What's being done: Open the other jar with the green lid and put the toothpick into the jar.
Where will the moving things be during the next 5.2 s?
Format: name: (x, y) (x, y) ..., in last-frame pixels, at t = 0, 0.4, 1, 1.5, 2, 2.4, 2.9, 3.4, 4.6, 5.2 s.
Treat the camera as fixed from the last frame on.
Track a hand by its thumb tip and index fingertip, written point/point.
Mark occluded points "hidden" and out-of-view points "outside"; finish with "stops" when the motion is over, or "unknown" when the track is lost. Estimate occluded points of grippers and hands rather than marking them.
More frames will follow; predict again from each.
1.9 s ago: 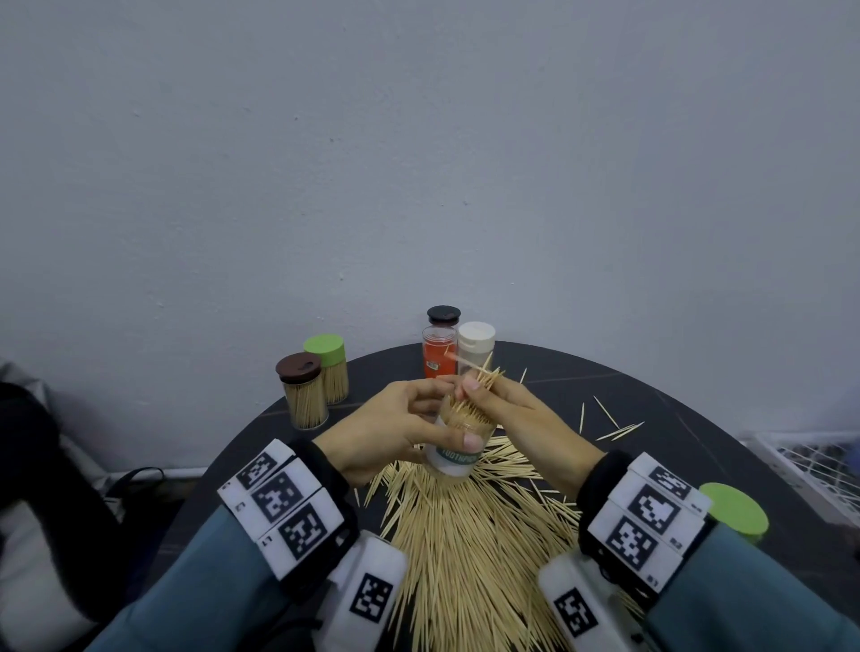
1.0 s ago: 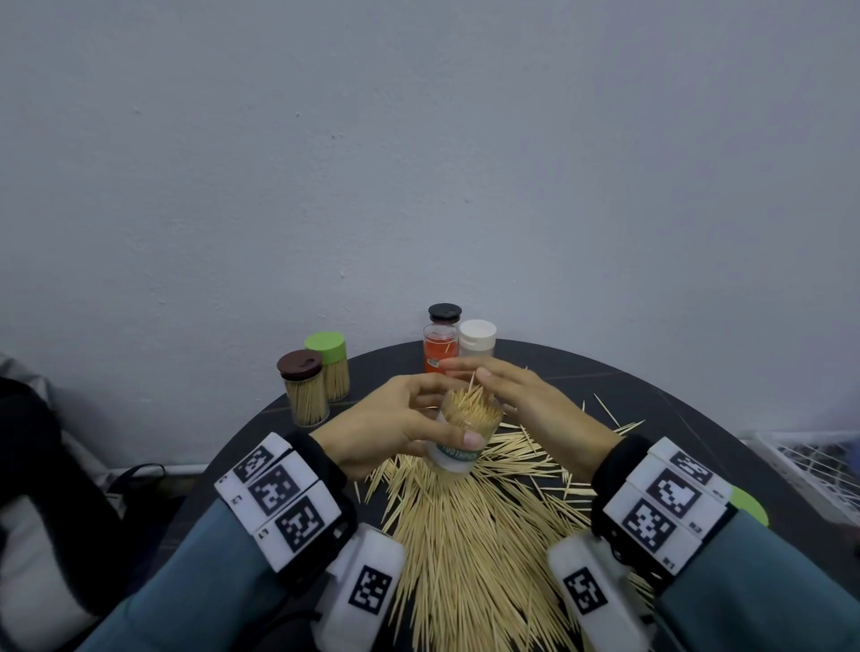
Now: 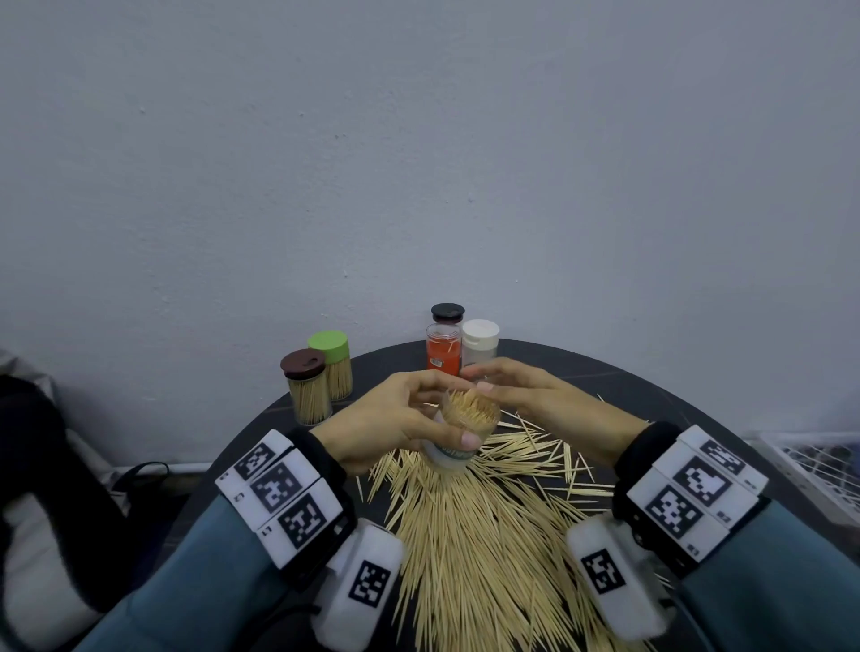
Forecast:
clear toothpick jar with teal label: (460, 429) (457, 421) (454, 413) (453, 413) (455, 415) (454, 417) (452, 429) (461, 430) (469, 427) (470, 423)
small bunch of toothpicks: hidden hidden hidden hidden hidden (513, 438) (521, 394) (474, 363) (486, 370) (485, 368)
left hand: (473, 447)/(480, 394) (468, 450)/(474, 387) (467, 437)/(467, 378) (465, 432)/(463, 374) (469, 435)/(466, 377) (468, 438)/(467, 380) (470, 442)/(467, 390) (476, 429)/(481, 396) (487, 433)/(489, 395) (478, 419)/(492, 392)
right hand: (472, 384)/(454, 371) (467, 394)/(458, 379) (515, 449)/(503, 401) (500, 470)/(500, 441) (495, 465)/(503, 443) (503, 450)/(510, 441) (501, 374)/(501, 380) (464, 352)/(452, 346) (493, 326)/(474, 350) (499, 322)/(468, 345)

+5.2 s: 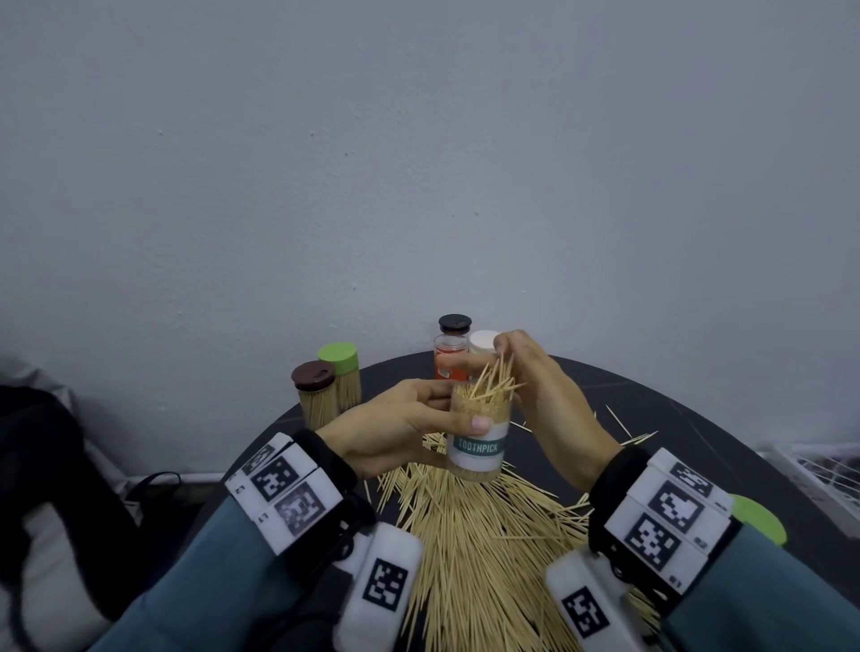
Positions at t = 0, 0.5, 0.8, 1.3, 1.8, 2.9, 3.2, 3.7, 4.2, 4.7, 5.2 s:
clear toothpick jar with teal label: (477, 434) (469, 422) (482, 449) (470, 434) (456, 417) (588, 421) (640, 440) (565, 404) (503, 411) (491, 405) (495, 400)
green jar lid: (758, 519) (758, 519) (758, 519) (758, 519) (758, 519) (758, 519) (755, 528) (659, 389) (539, 380) (525, 379) (520, 373)
small bunch of toothpicks: (492, 380) (480, 369) (486, 395) (472, 391) (459, 380) hidden hidden hidden hidden hidden hidden
left hand: (485, 431)/(499, 403) (473, 413)/(489, 398) (491, 451)/(504, 412) (488, 444)/(491, 405) (475, 420)/(478, 386) (590, 465)/(604, 398) (636, 477)/(655, 413) (588, 397)/(575, 370) (524, 400)/(510, 373) (513, 400)/(499, 376) (527, 412)/(501, 370)
right hand: (505, 335)/(475, 357) (478, 367)/(455, 356) (471, 385)/(461, 386) (474, 371)/(434, 369) (479, 366)/(447, 332) (668, 502)/(649, 451) (739, 555)/(689, 489) (625, 359)/(604, 361) (518, 354)/(497, 345) (511, 360)/(486, 355) (502, 362)/(490, 361)

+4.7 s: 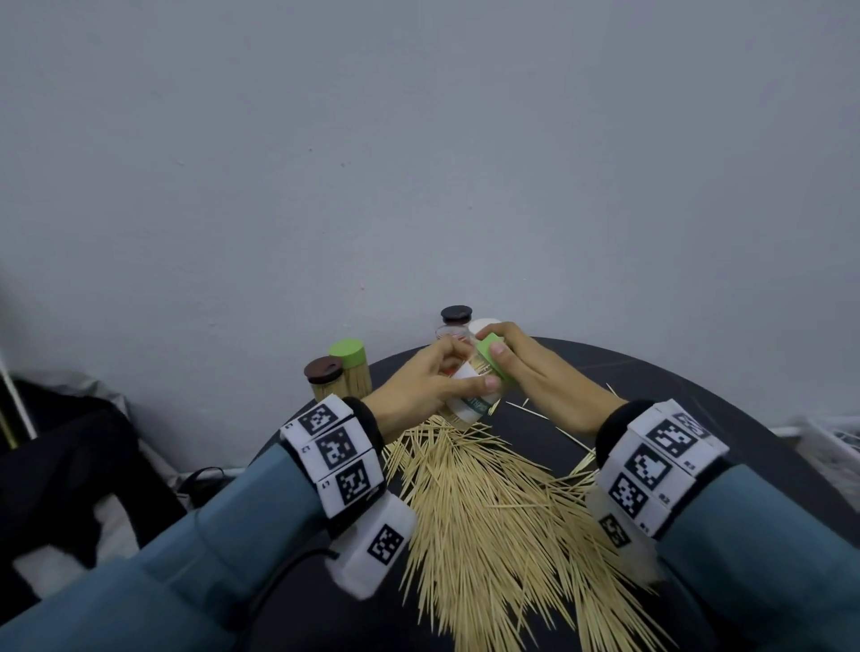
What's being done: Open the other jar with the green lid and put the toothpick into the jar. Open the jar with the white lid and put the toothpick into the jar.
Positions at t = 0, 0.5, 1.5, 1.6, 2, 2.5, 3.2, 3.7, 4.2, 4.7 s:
clear toothpick jar with teal label: (473, 384) (475, 380) (303, 424) (308, 426) (320, 429) (312, 421) stops
green jar lid: (493, 356) (492, 352) (299, 389) (304, 392) (314, 391) (305, 395) stops
plain clear plastic jar: (486, 354) (486, 354) (486, 354) (486, 354) (486, 354) (486, 354) (497, 369) (480, 344) (466, 385) (492, 414)
white jar lid: (484, 324) (484, 324) (484, 324) (484, 324) (484, 324) (484, 324) (500, 338) (482, 309) (488, 343) (522, 382)
left hand: (495, 379)/(484, 358) (508, 389)/(483, 352) (322, 415)/(295, 391) (328, 417)/(303, 394) (338, 400)/(293, 360) (475, 353)/(468, 317) (503, 366)/(504, 325) (491, 338)/(495, 292) (501, 377)/(493, 330) (534, 416)/(510, 368)
right hand: (487, 341)/(469, 339) (481, 344)/(475, 345) (499, 460)/(497, 433) (501, 461)/(499, 438) (507, 461)/(497, 437) (518, 459)/(504, 438) (523, 456)/(503, 434) (522, 462)/(504, 438) (522, 456)/(506, 435) (517, 366)/(509, 372)

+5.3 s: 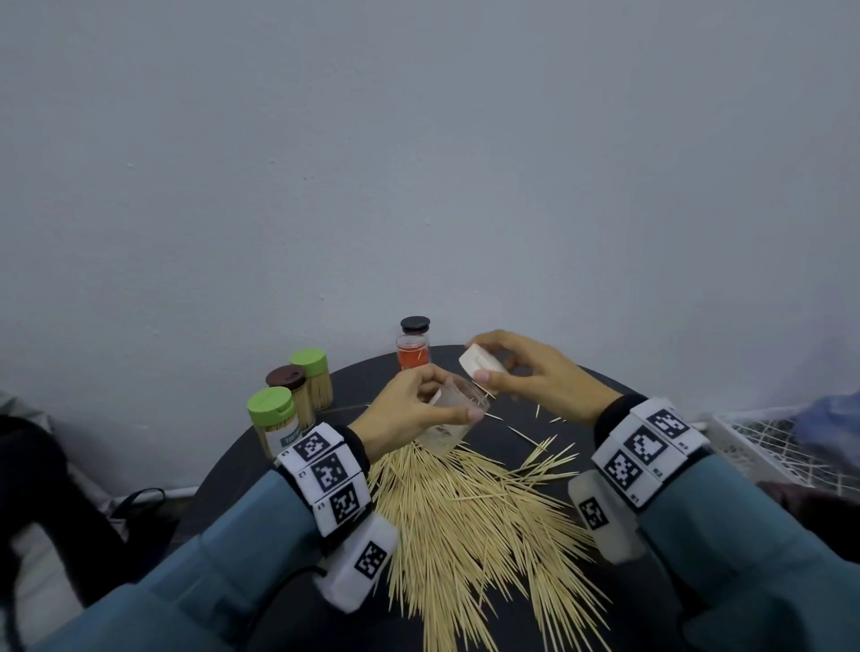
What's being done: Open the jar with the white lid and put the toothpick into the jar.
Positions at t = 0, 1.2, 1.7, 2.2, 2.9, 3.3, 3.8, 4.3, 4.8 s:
plain clear plastic jar: (450, 414) (454, 403) (453, 410) (449, 413) (429, 412) (435, 415) (419, 401) (397, 393) (400, 394)
white jar lid: (482, 364) hidden hidden hidden hidden hidden hidden hidden (624, 439)
small bunch of toothpicks: hidden hidden (546, 474) (528, 471) (480, 377) (448, 351) hidden hidden hidden
left hand: (477, 413)/(461, 385) (473, 412)/(469, 369) (472, 419)/(471, 375) (470, 424)/(467, 380) (452, 412)/(442, 377) (453, 404)/(446, 377) (436, 392)/(430, 365) (414, 383)/(405, 358) (419, 385)/(411, 360)
right hand: (472, 372)/(466, 346) (544, 482)/(533, 439) (526, 472)/(529, 467) (502, 462)/(510, 458) (465, 358)/(470, 359) (436, 357)/(440, 352) (433, 362)/(433, 354) (441, 411)/(443, 398) (440, 476)/(453, 452)

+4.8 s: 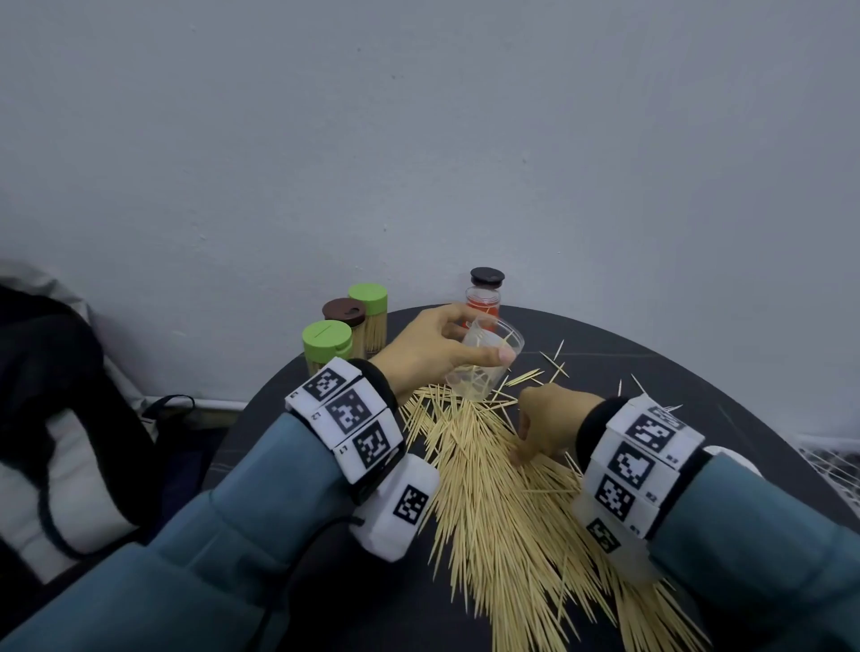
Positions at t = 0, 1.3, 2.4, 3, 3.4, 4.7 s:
plain clear plastic jar: (484, 358) (486, 386) (499, 389) (481, 347) (487, 363) (489, 383)
left hand: (509, 352)/(498, 321) (514, 381)/(508, 352) (527, 386)/(522, 357) (505, 343)/(498, 318) (513, 359)/(507, 331) (518, 380)/(511, 348)
right hand: (506, 456)/(519, 430) (557, 345)/(564, 339) (543, 325)/(530, 322) (529, 395)/(499, 379) (512, 443)/(514, 433) (548, 386)/(556, 389)

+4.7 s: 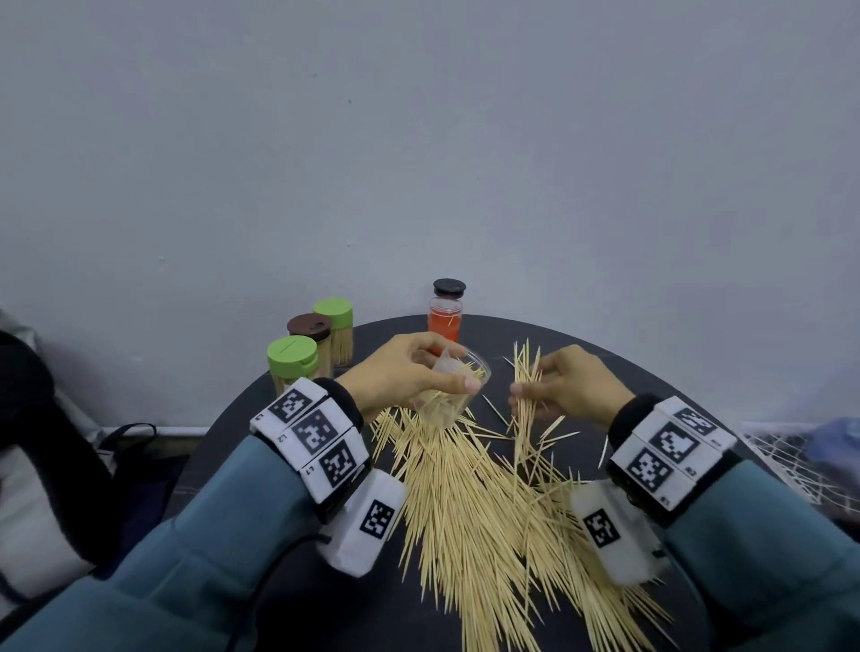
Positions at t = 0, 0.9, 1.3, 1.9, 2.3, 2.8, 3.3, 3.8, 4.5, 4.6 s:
plain clear plastic jar: (451, 387) (473, 394) (470, 390) (455, 375) (458, 375) (464, 377) (476, 390) (473, 389) (464, 382) (463, 383)
small bunch of toothpicks: (524, 401) (490, 363) hidden hidden hidden hidden hidden hidden hidden hidden
large pile of loose toothpicks: (494, 518) (494, 518) (494, 518) (494, 518) (494, 518) (494, 518) (505, 545) (485, 527) (477, 514) (477, 513)
left hand: (478, 382)/(471, 353) (497, 390)/(494, 358) (502, 388)/(490, 358) (489, 409)/(489, 354) (496, 404)/(488, 352) (492, 396)/(486, 350) (502, 406)/(498, 360) (501, 404)/(495, 357) (492, 396)/(485, 350) (492, 398)/(484, 352)
right hand: (508, 387)/(517, 389) (484, 333)/(474, 334) (499, 330)/(483, 334) (467, 375)/(449, 375) (475, 371)/(464, 382) (527, 407)/(534, 394) (581, 622)/(597, 476) (551, 538)/(558, 487) (500, 477)/(537, 456) (494, 473)/(522, 454)

